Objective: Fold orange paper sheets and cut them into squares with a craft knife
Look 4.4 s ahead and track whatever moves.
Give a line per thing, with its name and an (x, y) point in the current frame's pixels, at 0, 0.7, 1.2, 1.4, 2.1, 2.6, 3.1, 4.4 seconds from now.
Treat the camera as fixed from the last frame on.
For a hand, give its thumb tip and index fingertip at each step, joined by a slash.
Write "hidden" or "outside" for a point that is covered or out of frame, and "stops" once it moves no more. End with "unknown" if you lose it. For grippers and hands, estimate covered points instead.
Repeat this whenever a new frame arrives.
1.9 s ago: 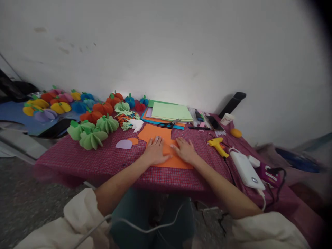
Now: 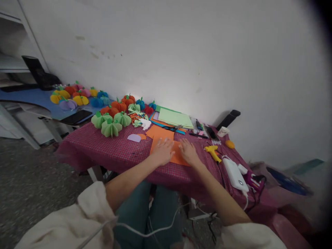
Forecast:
folded orange paper sheet: (173, 151) (170, 153) (170, 151) (172, 154) (169, 156) (168, 156) (175, 156) (181, 141)
left hand: (172, 153)/(171, 143) (162, 141)/(163, 136) (168, 137)/(164, 140) (170, 139)/(167, 141) (166, 141)/(165, 143) (165, 141)/(165, 143) (165, 138)/(164, 141) (169, 129)/(168, 136)
right hand: (180, 147)/(181, 142) (178, 146)/(178, 140) (179, 141)/(178, 142) (175, 140)/(173, 141) (180, 142)/(180, 147) (186, 138)/(184, 139) (181, 142)/(181, 147) (190, 136)/(189, 140)

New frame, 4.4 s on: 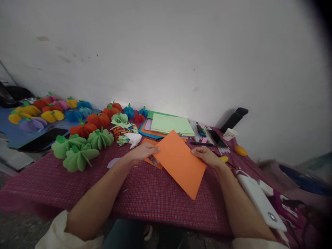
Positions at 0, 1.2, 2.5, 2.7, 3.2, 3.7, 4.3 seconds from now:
folded orange paper sheet: (181, 163) (175, 151) (155, 177) (158, 184) (160, 187) (162, 186) (176, 201)
left hand: (163, 150)/(163, 158) (176, 169)/(173, 179) (158, 202)/(167, 183) (161, 214)/(174, 196) (185, 226)/(187, 204) (175, 157)/(175, 146) (168, 152)/(163, 150)
right hand: (192, 152)/(191, 156) (187, 152)/(187, 155) (170, 163)/(172, 170) (171, 161)/(172, 167) (172, 158)/(172, 165) (173, 154)/(169, 158) (170, 173)/(173, 180)

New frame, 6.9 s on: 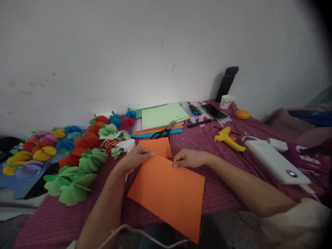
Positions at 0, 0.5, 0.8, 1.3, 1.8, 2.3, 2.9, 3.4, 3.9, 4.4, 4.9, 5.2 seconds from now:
folded orange paper sheet: (170, 192) (159, 182) (164, 182) (160, 177) (161, 181) (156, 177) (156, 177) (155, 178) (155, 178) (157, 171) (158, 178) (159, 182)
black-handled scissors: (165, 131) (165, 131) (165, 131) (165, 131) (165, 131) (165, 131) (163, 131) (162, 130) (167, 116) (170, 121) stops
black and blue craft knife: (193, 109) (193, 109) (193, 109) (193, 109) (193, 109) (193, 109) (193, 109) (193, 109) (193, 109) (189, 105) (193, 104) (200, 96)
left hand: (156, 154)/(149, 162) (148, 141)/(149, 142) (167, 172)/(166, 154) (171, 195)/(180, 175) (179, 210)/(190, 191) (185, 216)/(182, 184) (170, 196)/(168, 174) unknown
right hand: (174, 167)/(179, 171) (179, 174)/(188, 180) (180, 181)/(185, 189) (178, 169)/(178, 177) (169, 151)/(170, 156) (165, 134)/(168, 139) (166, 137)/(169, 140) (165, 132)/(167, 130) (175, 116)/(176, 118) (188, 109)/(190, 107) (194, 108)/(197, 105) (204, 101)/(196, 105)

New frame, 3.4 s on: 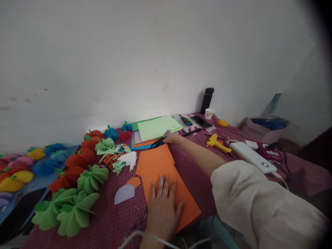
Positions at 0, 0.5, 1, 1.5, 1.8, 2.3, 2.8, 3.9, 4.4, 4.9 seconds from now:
folded orange paper sheet: (164, 187) (164, 187) (163, 181) (166, 187) (169, 190) (172, 194) (167, 196) (170, 196) stops
black-handled scissors: (161, 140) (165, 128) (167, 133) stops
black and blue craft knife: (185, 120) (185, 120) (182, 117) (185, 116) (193, 110) (186, 150) (185, 150) hidden hidden (204, 155)
right hand: (165, 143)/(166, 141) (172, 128)/(173, 129) (182, 121)/(183, 119) (187, 120)/(188, 117) (198, 114)/(191, 117) (188, 155)/(187, 150) (185, 152)/(184, 149) (156, 155)/(165, 153) (158, 150)/(160, 150) (162, 153)/(162, 152)

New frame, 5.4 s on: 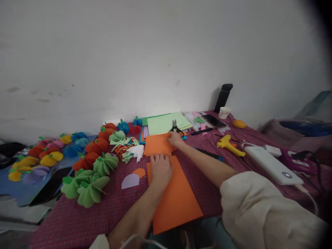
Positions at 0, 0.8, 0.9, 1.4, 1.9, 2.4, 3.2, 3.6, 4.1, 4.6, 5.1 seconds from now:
folded orange paper sheet: (173, 192) (172, 189) (171, 190) (176, 184) (176, 183) (173, 179) stops
black and blue craft knife: (212, 155) (212, 155) (212, 155) (204, 153) (197, 150) (211, 168) (221, 219) (219, 210) (221, 211) (224, 211) (220, 207)
left hand: (170, 162)/(168, 159) (169, 163)/(168, 155) (168, 164)/(168, 155) (196, 214)/(191, 191) (185, 217)/(186, 195) (184, 201)/(182, 192) (183, 202)/(182, 200) (191, 202)/(183, 193) (201, 202)/(197, 180) (204, 205)/(197, 179) (204, 206)/(196, 178)
right hand: (168, 138)/(167, 136) (171, 153)/(173, 155) (173, 154)/(174, 156) (188, 147)/(187, 142) (202, 157)/(198, 150) (218, 177)/(207, 164) (237, 231)/(210, 210) (230, 219)/(210, 198) (232, 220)/(211, 198) (234, 220)/(215, 199) (229, 216)/(210, 196)

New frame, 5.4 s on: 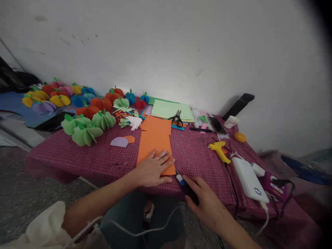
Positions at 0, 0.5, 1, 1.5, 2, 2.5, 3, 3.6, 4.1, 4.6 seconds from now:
black and blue craft knife: (187, 188) (186, 184) (185, 181) (185, 179) (185, 179) (185, 177) (181, 172) (181, 169) (186, 175) (186, 172)
left hand: (172, 181)/(175, 160) (172, 182)/(175, 159) (172, 181)/(175, 159) (172, 182)/(175, 159) (169, 165)/(171, 150) unknown
right hand: (191, 195)/(183, 176) (190, 192)/(182, 173) (189, 188)/(181, 170) (187, 184)/(180, 167) (187, 185)/(181, 169) (187, 183)/(181, 167) (184, 177)/(178, 161) (183, 174)/(177, 159) (187, 180)/(182, 164) (188, 177)/(183, 164)

